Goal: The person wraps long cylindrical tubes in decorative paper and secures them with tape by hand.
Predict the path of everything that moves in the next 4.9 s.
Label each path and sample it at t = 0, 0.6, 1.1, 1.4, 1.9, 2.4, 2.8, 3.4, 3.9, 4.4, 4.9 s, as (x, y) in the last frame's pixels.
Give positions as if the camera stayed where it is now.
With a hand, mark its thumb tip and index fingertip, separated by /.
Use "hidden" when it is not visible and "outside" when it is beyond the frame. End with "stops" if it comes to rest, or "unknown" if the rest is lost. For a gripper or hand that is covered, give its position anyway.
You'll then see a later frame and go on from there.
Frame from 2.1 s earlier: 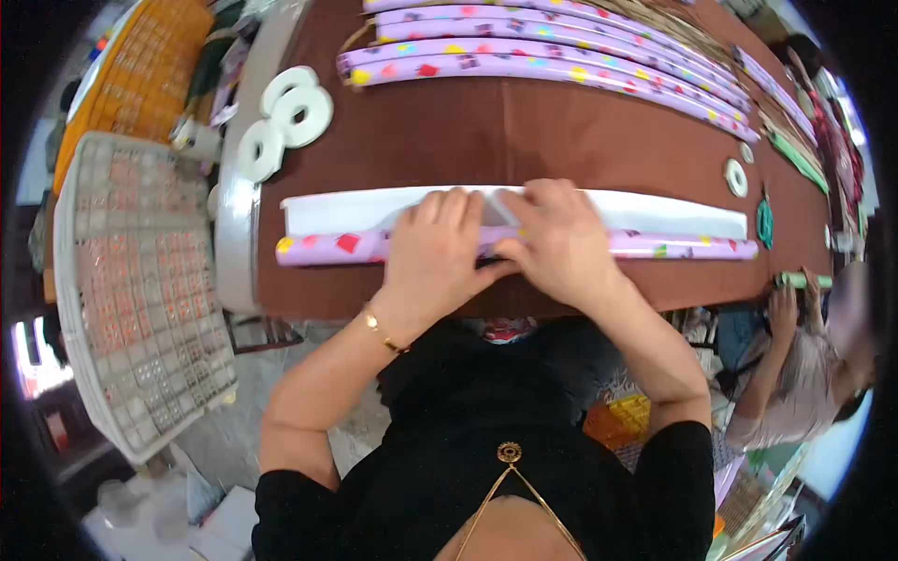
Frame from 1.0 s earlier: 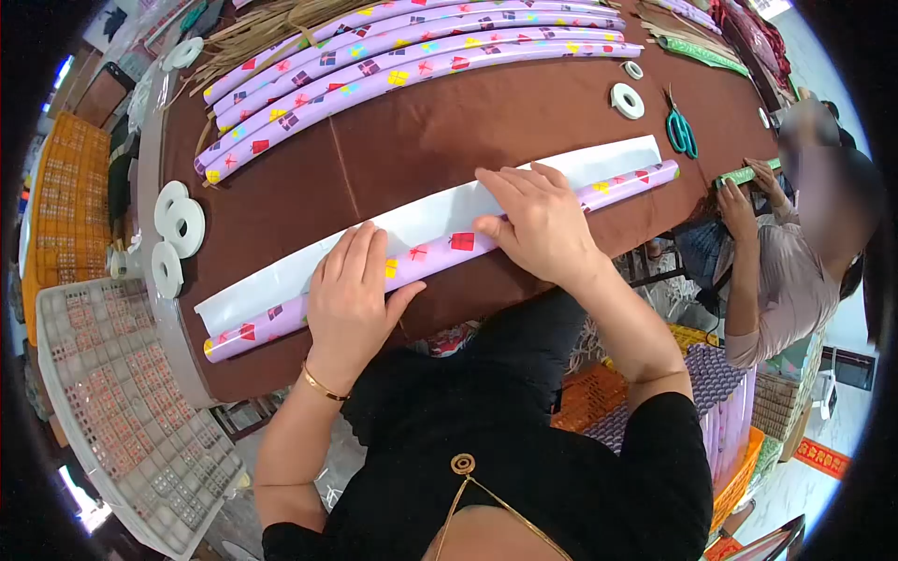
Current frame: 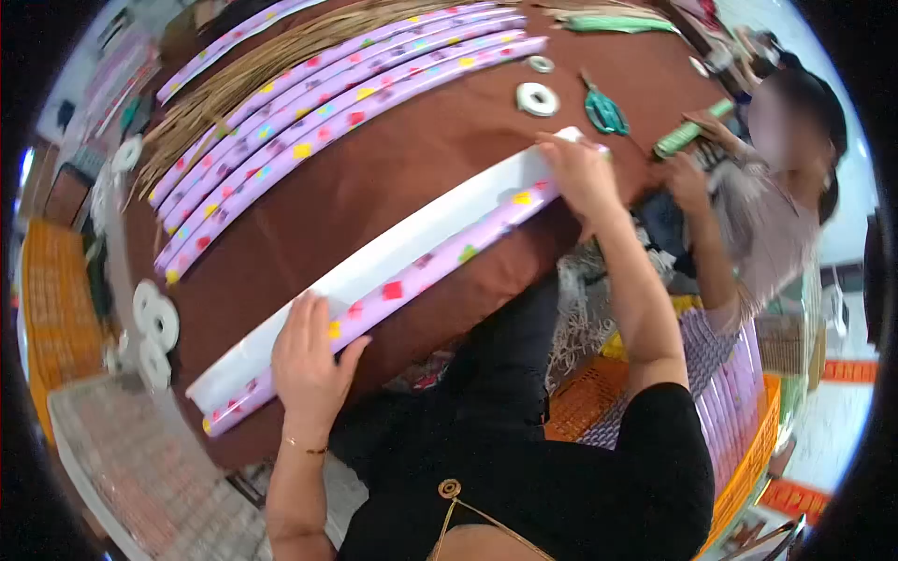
purple gift-print wrapping paper roll: (407, 280) (361, 310) (352, 318) (358, 312) (312, 349) (347, 343) (360, 342) (346, 362) (340, 359) stops
left hand: (363, 337)/(323, 298) (313, 375)/(264, 340) (233, 403)/(203, 391) (231, 397)/(200, 391) (240, 426)/(214, 400) (240, 421)/(224, 402) (290, 416)/(261, 397) (239, 414)/(212, 403) (231, 389)/(201, 371) stops
right hand: (544, 146)/(547, 137) (551, 142)/(550, 129) (558, 135)/(558, 125) (557, 116)/(562, 105) (435, 288)/(394, 268) (502, 259)/(460, 236) (441, 271)/(400, 250) (236, 380)/(233, 373) (226, 380)/(221, 376) (231, 383)/(227, 383) (232, 381)/(227, 382)

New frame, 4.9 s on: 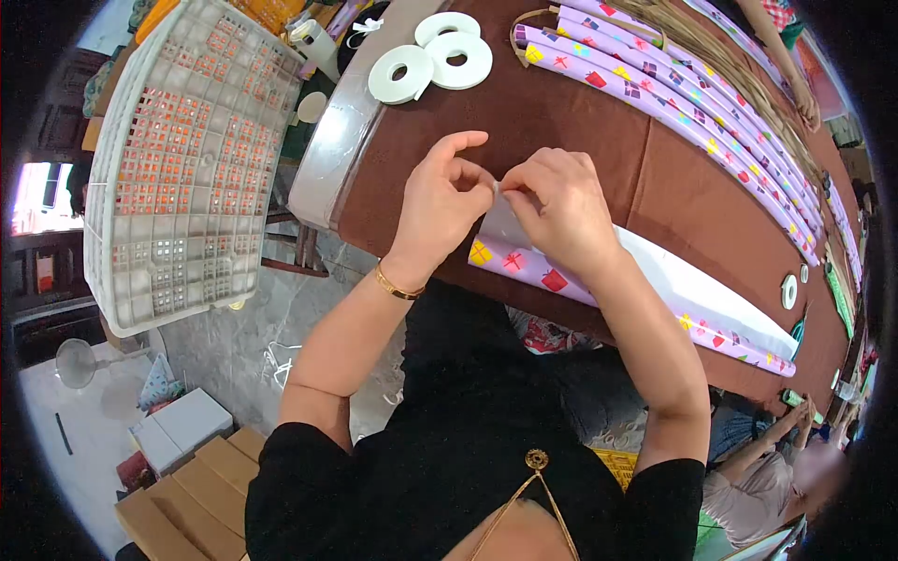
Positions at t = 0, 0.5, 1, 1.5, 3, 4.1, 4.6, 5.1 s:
long white tape backing strip: hidden hidden hidden hidden (531, 180) (533, 177) (532, 191) (721, 265)
left hand: (488, 187)/(480, 137) (489, 191)/(467, 125) (488, 190)/(466, 130) (492, 193)/(469, 126) (469, 164)/(468, 124) (485, 170)/(483, 125) (539, 254)/(540, 224) (539, 259)/(537, 230)
right hand: (515, 193)/(514, 188) (516, 192)/(516, 188) (518, 190)/(519, 187) (515, 189)/(520, 186) (524, 183)/(529, 182) (526, 181)/(530, 181) (545, 175)/(546, 176) (762, 269)/(761, 272)

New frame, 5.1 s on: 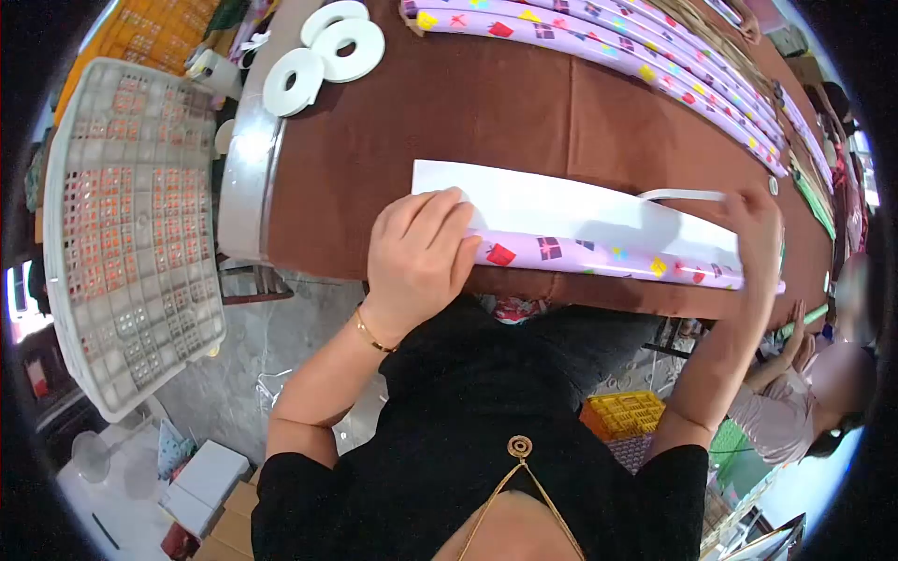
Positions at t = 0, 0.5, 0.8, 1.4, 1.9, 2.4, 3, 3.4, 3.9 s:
purple gift-print wrapping paper roll: (617, 257) (659, 263) (623, 261) (673, 263) (685, 262) (686, 262) (624, 259) (607, 261) (603, 260)
left hand: (475, 237)/(465, 208) (499, 232)/(529, 197) (540, 204)/(570, 156) (561, 190)/(595, 133) (562, 194)/(590, 128) (559, 196)/(592, 122) (540, 190)/(586, 126) stops
right hand: (729, 192)/(729, 194) (711, 250)/(709, 234) (609, 191)/(608, 169) (611, 196)/(612, 174) (617, 192)/(611, 173) (619, 190)/(612, 173) (624, 192)/(622, 176) (579, 201)/(586, 196) (576, 196)/(579, 193)

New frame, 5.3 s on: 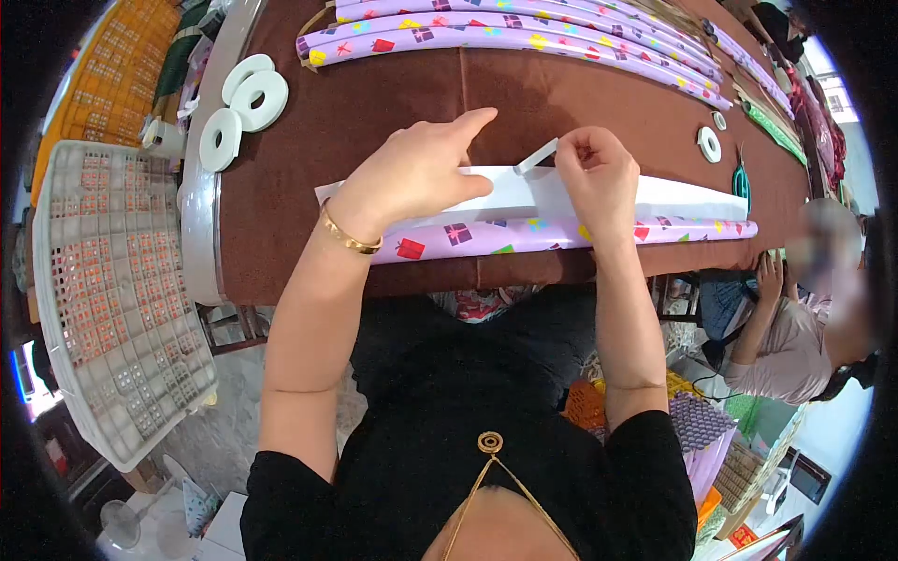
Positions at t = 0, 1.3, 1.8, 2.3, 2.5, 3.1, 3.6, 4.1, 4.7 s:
purple gift-print wrapping paper roll: (540, 233) (579, 233) (533, 236) (543, 236) (545, 237) (541, 237) (540, 236) (541, 236) (555, 238)
short white tape backing strip: (536, 156) hidden (536, 348) hidden hidden hidden hidden hidden hidden
short white tape backing strip: hidden hidden hidden hidden hidden hidden (541, 176) (567, 167) (572, 325)
left hand: (477, 185)/(488, 110) (505, 181)/(527, 118) (508, 180)/(534, 116) (517, 181)/(544, 119) (519, 180)/(548, 116) (521, 176)/(546, 113) (517, 179)/(551, 113) (521, 177)/(549, 114) (528, 168)/(539, 118)
right hand: (564, 141)/(566, 141) (867, 281)/(869, 265) (628, 248)/(625, 225) (622, 157)/(633, 133) (562, 164)/(569, 159) (544, 175)/(554, 171) (550, 182)/(552, 174) (589, 160)/(591, 155) (604, 253)/(607, 216)

